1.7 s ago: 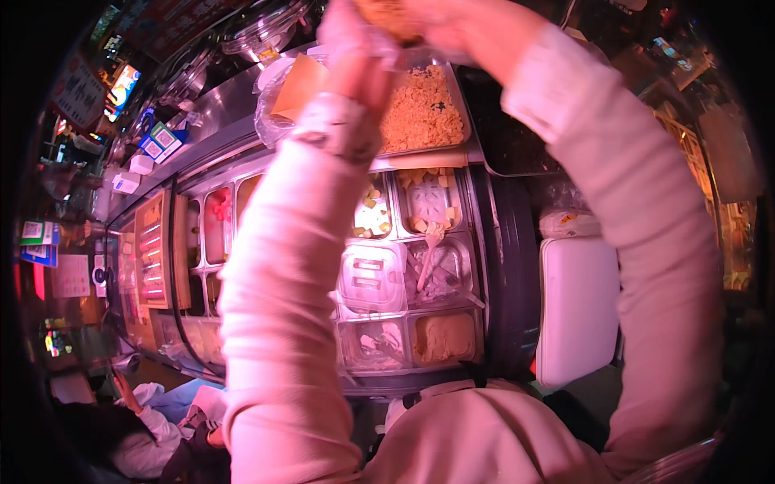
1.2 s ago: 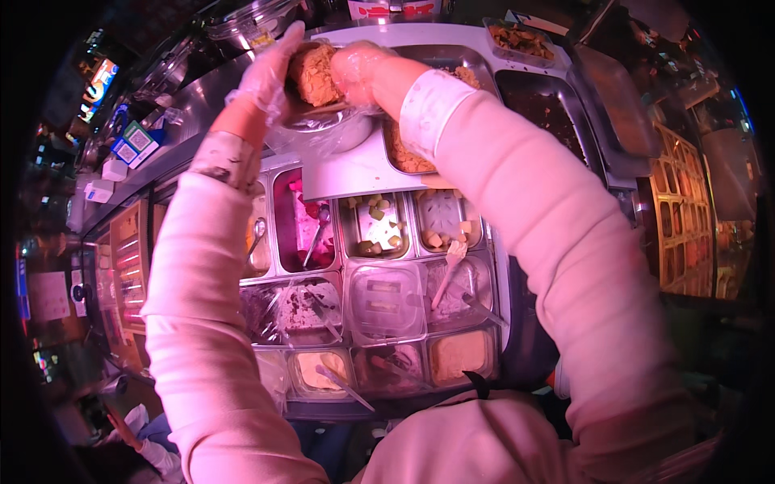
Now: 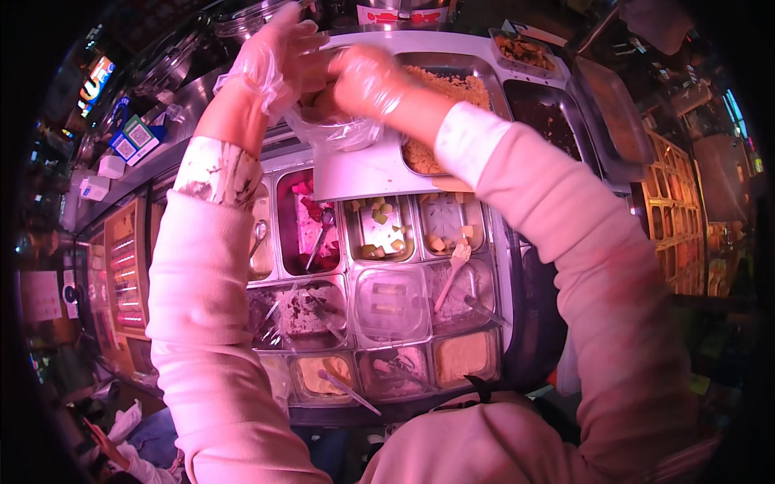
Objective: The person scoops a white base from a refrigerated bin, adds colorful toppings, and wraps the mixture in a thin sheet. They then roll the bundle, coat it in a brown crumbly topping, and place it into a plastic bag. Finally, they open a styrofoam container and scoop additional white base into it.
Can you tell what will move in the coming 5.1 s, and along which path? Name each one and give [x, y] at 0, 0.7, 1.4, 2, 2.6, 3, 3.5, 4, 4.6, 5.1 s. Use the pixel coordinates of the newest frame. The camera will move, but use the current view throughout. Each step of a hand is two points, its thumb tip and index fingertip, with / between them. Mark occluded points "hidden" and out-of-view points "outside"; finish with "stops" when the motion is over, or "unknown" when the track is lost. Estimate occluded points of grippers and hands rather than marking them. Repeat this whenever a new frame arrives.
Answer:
paper food sleeve: [321, 88] [321, 88] [321, 88] [321, 88] [321, 88] [321, 88] [320, 94] [319, 101] [342, 104] [357, 106]
clear plastic liner bag: [339, 128] [351, 91] [332, 94] [320, 103] [346, 82] [334, 93] [413, 31] [341, 103] [339, 107] [342, 111]
left hand: [302, 13]/[321, 34] [293, 96]/[282, 117] [295, 98]/[293, 114] [267, 89]/[281, 91] [424, 397]/[417, 386] [440, 418]/[428, 410] [406, 13]/outside [357, 172]/[339, 170] [314, 99]/[308, 89] [325, 92]/[319, 92]
right hand: [331, 83]/[324, 71] [381, 13]/[382, 13] [339, 30]/[336, 20] [307, 112]/[307, 84] outside/[353, 2] [322, 38]/[312, 13] [350, 3]/[338, 12] [337, 86]/[330, 94] [362, 129]/[362, 116] [349, 81]/[344, 70]

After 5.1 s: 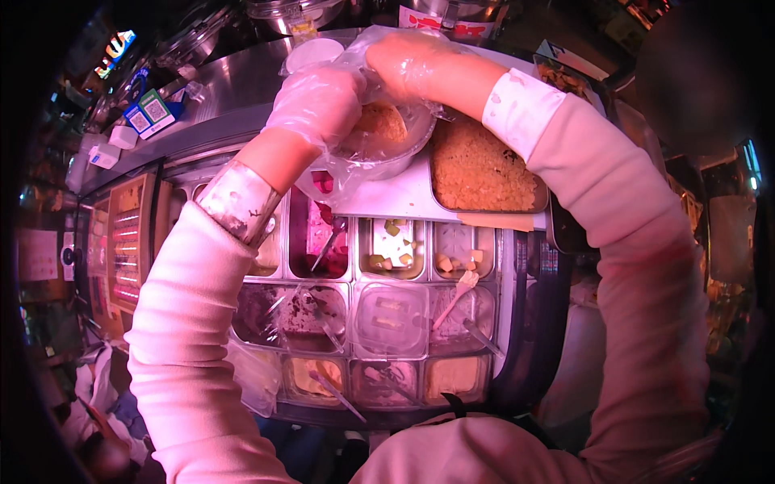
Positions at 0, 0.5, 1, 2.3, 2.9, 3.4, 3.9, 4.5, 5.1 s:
crumb-coated dessert ball: [378, 125] hidden hidden [388, 167] [391, 146] [394, 123] [381, 113] [359, 145] [305, 131]
paper food sleeve: [385, 117] hidden hidden [382, 162] [341, 136] [391, 118] [376, 86] [354, 111] [312, 93]
clear plastic liner bag: [369, 121] [361, 127] [356, 147] [358, 145] [308, 96] [354, 112] [336, 103] [316, 130] [318, 116]
left hand: [354, 99]/[347, 97] [384, 107]/[381, 99] [384, 137]/[384, 123] [396, 128]/[401, 111] [318, 58]/[345, 48] [385, 120]/[395, 101] [324, 75]/[356, 74] [324, 71]/[351, 80] [290, 61]/[306, 66]
right hand: [381, 91]/[377, 77] [384, 97]/[368, 85] [371, 141]/[373, 126] [318, 51]/[321, 64] outside outside/[392, 5] [419, 16]/[415, 14] [353, 84]/[357, 67] [388, 57]/[383, 55]

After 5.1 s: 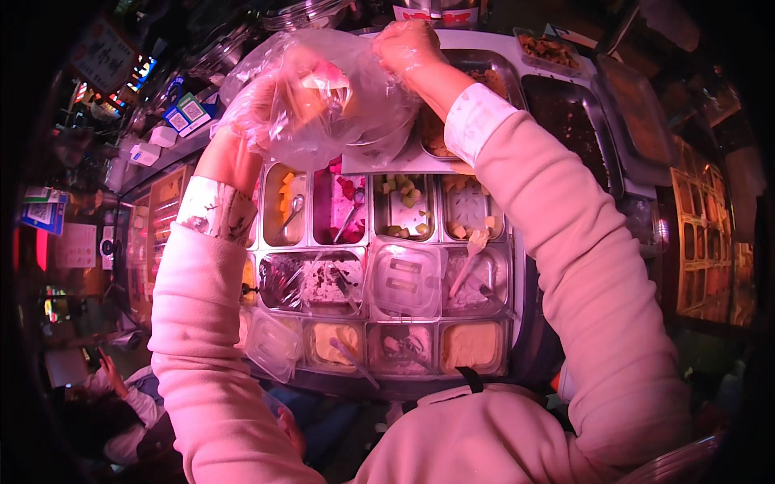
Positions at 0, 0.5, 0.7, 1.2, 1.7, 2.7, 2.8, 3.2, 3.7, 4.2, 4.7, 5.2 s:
crumb-coated dessert ball: [306, 99] [217, 172] [172, 229] [200, 305] [246, 422] hidden hidden hidden hidden hidden hidden hidden
paper food sleeve: [317, 80] [223, 148] [181, 206] [194, 277] [254, 408] [247, 407] [238, 414] hidden hidden hidden hidden hidden
clear plastic liner bag: [325, 97] [345, 102] [297, 143] [295, 361] [395, 404] [383, 400] [382, 397] [385, 365] [359, 89] [353, 103] [369, 99] [364, 111]
left hand: [295, 55]/[310, 59] [205, 134]/[220, 135] [159, 184]/[180, 177] [174, 277]/[189, 258] [257, 404]/[243, 369] [239, 404]/[233, 391] [229, 421]/[223, 410] [292, 438]/[299, 444] [322, 92]/[298, 83] [326, 61]/[328, 66] [348, 44]/[344, 43] [317, 101]/[330, 98]
right hand: [378, 46]/[373, 46] [372, 49]/[385, 55] [362, 48]/[385, 41] [320, 337]/[308, 334] [409, 373]/[404, 376] [464, 355]/[452, 355] [469, 348]/[455, 348] [462, 285]/[445, 285] [398, 50]/[387, 44] [379, 104]/[352, 69] [387, 139]/[389, 133] [396, 189]/[391, 182]

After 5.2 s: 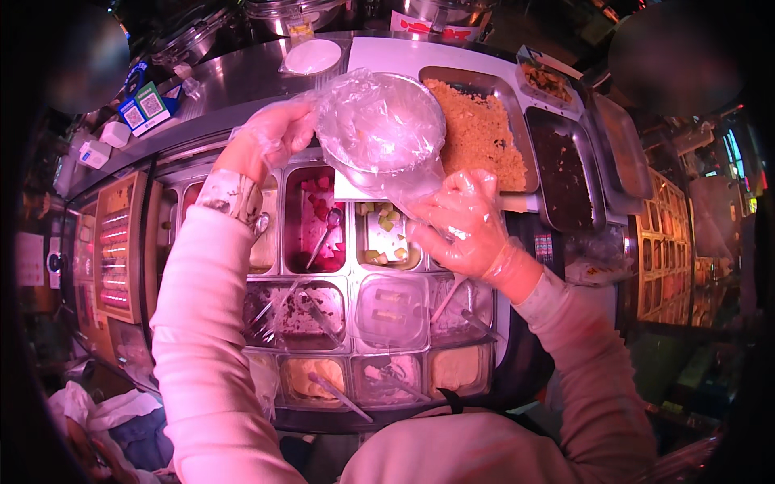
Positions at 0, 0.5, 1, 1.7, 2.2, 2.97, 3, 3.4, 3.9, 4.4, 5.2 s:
clear plastic liner bag: [379, 127] [385, 118] [373, 151] [425, 187] [540, 120] [495, 85] [474, 76] [371, 127] [381, 144] stops
round metal bowl: [380, 127] [386, 118] [375, 152] [433, 189] [547, 147] [526, 98] [508, 96] [379, 138] [385, 146] stops
white styrofoam box lid: hidden [584, 351] [584, 351] [584, 351] [584, 351] [584, 351] [584, 351] [584, 351] [584, 351] [586, 350] [647, 342]
left hand: [313, 105]/[326, 103] [358, 67]/[372, 72] [321, 137]/[335, 140] [317, 189]/[279, 97] [543, 141]/[539, 132] [514, 98]/[498, 81] [510, 118]/[486, 104] [412, 151]/[413, 149] [466, 360]/[469, 351] [444, 432]/[420, 410] [565, 394]/[566, 393]
right hand: [417, 222]/[410, 213] [408, 177]/[439, 141] [418, 173]/[413, 158] [489, 203]/[473, 177] [592, 106]/[579, 131] [554, 119]/[535, 122] [550, 134]/[530, 131] [536, 354]/[532, 367] [509, 401]/[502, 384] [561, 363]/[564, 348] [611, 353]/[610, 349]

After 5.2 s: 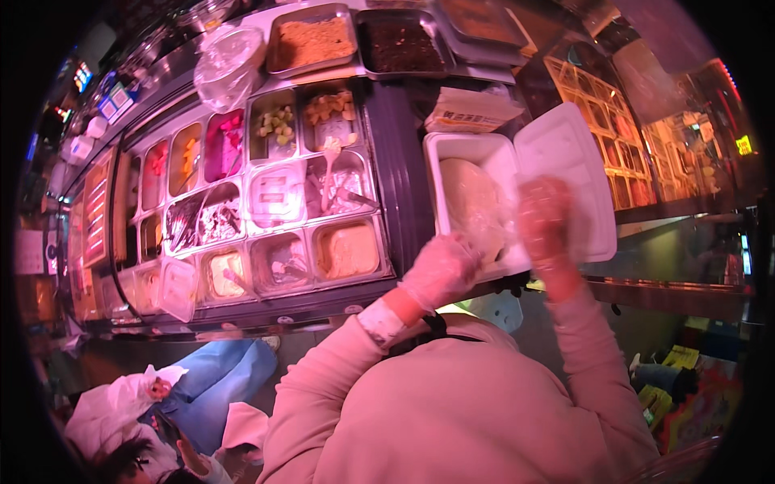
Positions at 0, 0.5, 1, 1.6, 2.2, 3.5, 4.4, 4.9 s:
clear plastic dough wrap: [480, 218] [502, 220] [483, 204] [490, 204] [500, 197] [500, 197] [500, 196] [492, 192]
left hand: [474, 262]/[474, 261] [499, 238]/[492, 227] [463, 154]/[463, 147] [484, 278]/[473, 275] [512, 230]/[488, 202] [512, 247]/[514, 185] [503, 218]/[489, 196] [503, 222]/[493, 209]
right hand: [522, 203]/[519, 199] [514, 216]/[520, 218] [499, 225]/[488, 212] [462, 229]/[461, 215] [489, 205]/[486, 201] [496, 222]/[497, 212] [484, 233]/[481, 229] [527, 200]/[511, 201]

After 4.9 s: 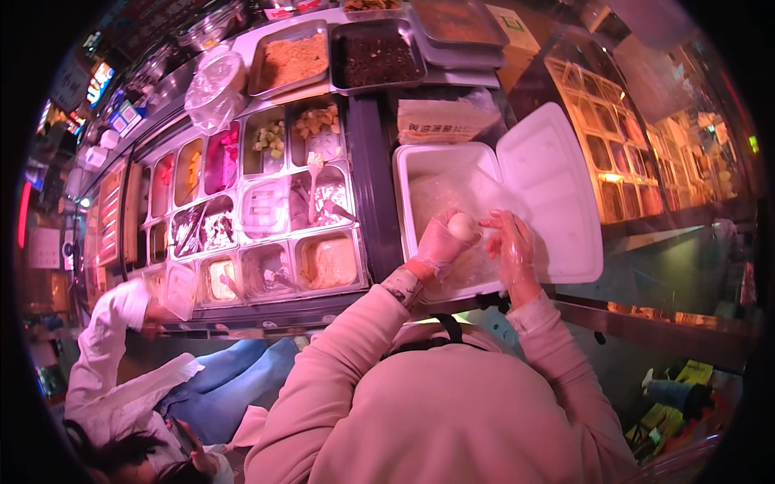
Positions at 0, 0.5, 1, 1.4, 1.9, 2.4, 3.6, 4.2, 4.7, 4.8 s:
white styrofoam box lid: [552, 194] [552, 194] [552, 194] [552, 194] [552, 194] [554, 199] [466, 207] [431, 231] stops
white dough ball: [461, 226] [459, 226] [496, 245] [531, 273] [552, 324] [561, 306] hidden [291, 300] [237, 308] [240, 306]
clear plastic dough wrap: [470, 203] [484, 210] [468, 209] [474, 221] [445, 229] [461, 233] [428, 231] hidden hidden hidden
left hand: [481, 235]/[471, 221] [467, 236]/[463, 231] [453, 223]/[454, 226] [461, 233]/[458, 209] [396, 232]/[395, 212] [432, 210]/[438, 189] [470, 292]/[478, 279] [271, 287]/[292, 238] [215, 301]/[232, 283] [205, 301]/[234, 279]
right hand: [506, 210]/[492, 212] [446, 236]/[460, 209] [495, 253]/[478, 228] [558, 261]/[537, 250] [560, 302]/[567, 281] [569, 282]/[603, 248] [451, 309]/[470, 261] [272, 279]/[268, 248] [217, 282]/[236, 285] [224, 273]/[244, 287]

